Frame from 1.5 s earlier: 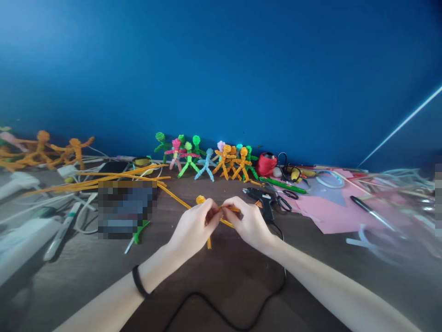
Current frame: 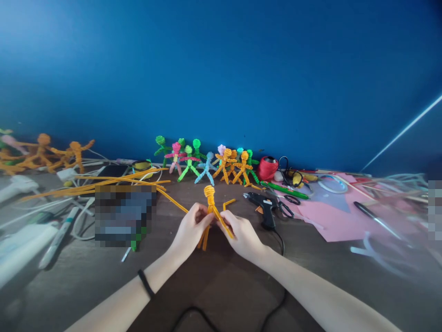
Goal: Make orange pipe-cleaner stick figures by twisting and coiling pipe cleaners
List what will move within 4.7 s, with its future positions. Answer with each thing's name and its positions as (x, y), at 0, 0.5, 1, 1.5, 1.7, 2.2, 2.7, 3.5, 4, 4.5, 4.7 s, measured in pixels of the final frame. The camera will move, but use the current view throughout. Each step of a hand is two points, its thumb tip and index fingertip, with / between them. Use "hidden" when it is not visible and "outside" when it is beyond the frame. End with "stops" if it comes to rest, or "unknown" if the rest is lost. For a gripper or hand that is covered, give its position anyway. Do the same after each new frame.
orange pipe-cleaner stick figure: (211, 210) (197, 212) (196, 212) (196, 211) (196, 210) (197, 209) (198, 210) (207, 210) (207, 211) (204, 209) (209, 210)
black hot glue gun: (264, 203) (264, 203) (264, 203) (259, 199) (255, 196) (261, 182) (243, 198) (234, 207) (235, 207) (239, 205) (239, 204)
left hand: (213, 213)/(210, 217) (202, 205)/(202, 211) (202, 205)/(201, 208) (202, 206)/(202, 209) (202, 206)/(201, 209) (202, 206)/(202, 208) (203, 207)/(204, 210) (211, 211)/(213, 214) (212, 211)/(214, 215) (210, 213)/(210, 211) (214, 216)/(217, 212)
right hand: (220, 223)/(218, 224) (219, 229)/(213, 224) (235, 215)/(229, 219) (255, 207)/(265, 213) (253, 199)/(258, 210) (257, 190)/(255, 193) (237, 216)/(235, 215) (231, 219)/(233, 228) (231, 218)/(237, 226) (234, 216)/(238, 221) (236, 215)/(240, 226)

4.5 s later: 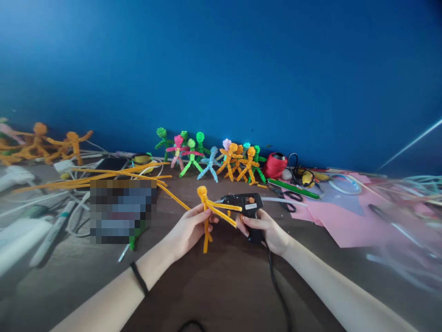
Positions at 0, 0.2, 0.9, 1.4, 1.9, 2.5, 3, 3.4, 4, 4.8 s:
left hand: (214, 212)/(214, 210) (219, 216)/(222, 212) (220, 219)/(224, 210) (220, 214)/(219, 213) stops

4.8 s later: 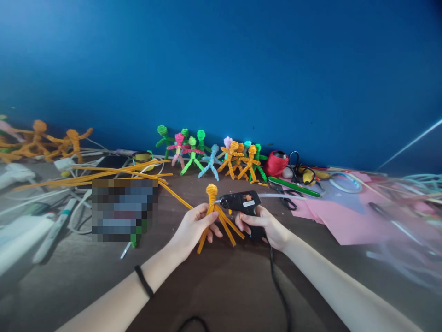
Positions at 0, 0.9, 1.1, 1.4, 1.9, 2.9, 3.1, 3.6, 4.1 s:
orange pipe-cleaner stick figure: (213, 209) (214, 208) (215, 209) (214, 209) (216, 209) (216, 209) (220, 212) (224, 216) (224, 216)
short bent orange pipe-cleaner piece: (232, 200) (232, 200) (232, 200) (232, 200) (232, 200) (235, 206) (225, 215) stops
black hot glue gun: (245, 203) (268, 192) (259, 197) (258, 198) (261, 194) stops
left hand: (221, 212)/(220, 213) (221, 213)/(220, 216) (220, 213)/(220, 218) (220, 213)/(220, 218) (222, 213)/(220, 218) (225, 215)/(220, 218) (228, 219)/(224, 223) (230, 222)/(227, 227) (229, 223)/(228, 228)
right hand: (240, 215)/(244, 225) (269, 184)/(260, 194) (262, 191)/(264, 208) (265, 193)/(265, 204) (250, 207)/(237, 197) (246, 210)/(245, 211) (237, 219)/(235, 224) (235, 220)/(233, 225) (234, 221)/(233, 225)

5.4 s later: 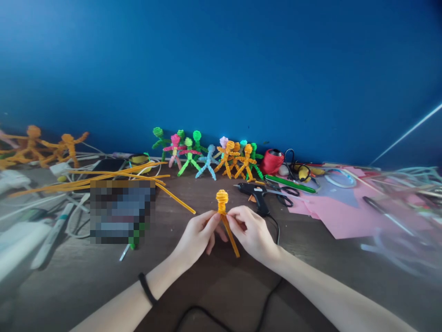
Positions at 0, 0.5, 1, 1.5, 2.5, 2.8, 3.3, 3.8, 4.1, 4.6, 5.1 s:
right hand: (231, 219)/(229, 221) (232, 218)/(229, 220) (233, 221)/(222, 215) stops

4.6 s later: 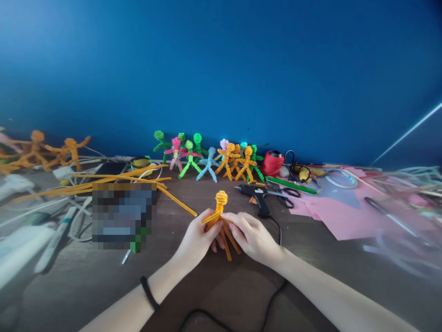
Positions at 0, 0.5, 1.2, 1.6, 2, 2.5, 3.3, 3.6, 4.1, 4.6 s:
left hand: (225, 220)/(223, 224) (225, 220)/(224, 224) (226, 220)/(224, 223) (225, 220)/(225, 222) (225, 220)/(224, 223) (225, 221)/(223, 224) (220, 214)/(222, 224) (216, 212)/(222, 220) (220, 216)/(222, 222) (222, 218)/(229, 219)

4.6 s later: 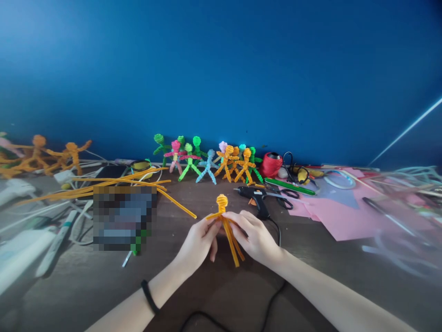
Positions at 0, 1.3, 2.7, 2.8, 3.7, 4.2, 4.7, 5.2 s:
left hand: (221, 220)/(228, 221) (226, 224)/(219, 230) (229, 226)/(221, 228) (229, 224)/(221, 228) (226, 221)/(224, 226) stops
right hand: (233, 225)/(221, 214) (233, 233)/(218, 219) (235, 226)/(227, 207) (235, 226)/(225, 209) (235, 226)/(224, 213) (235, 229)/(221, 216) (235, 227)/(224, 211) (235, 227)/(224, 209)

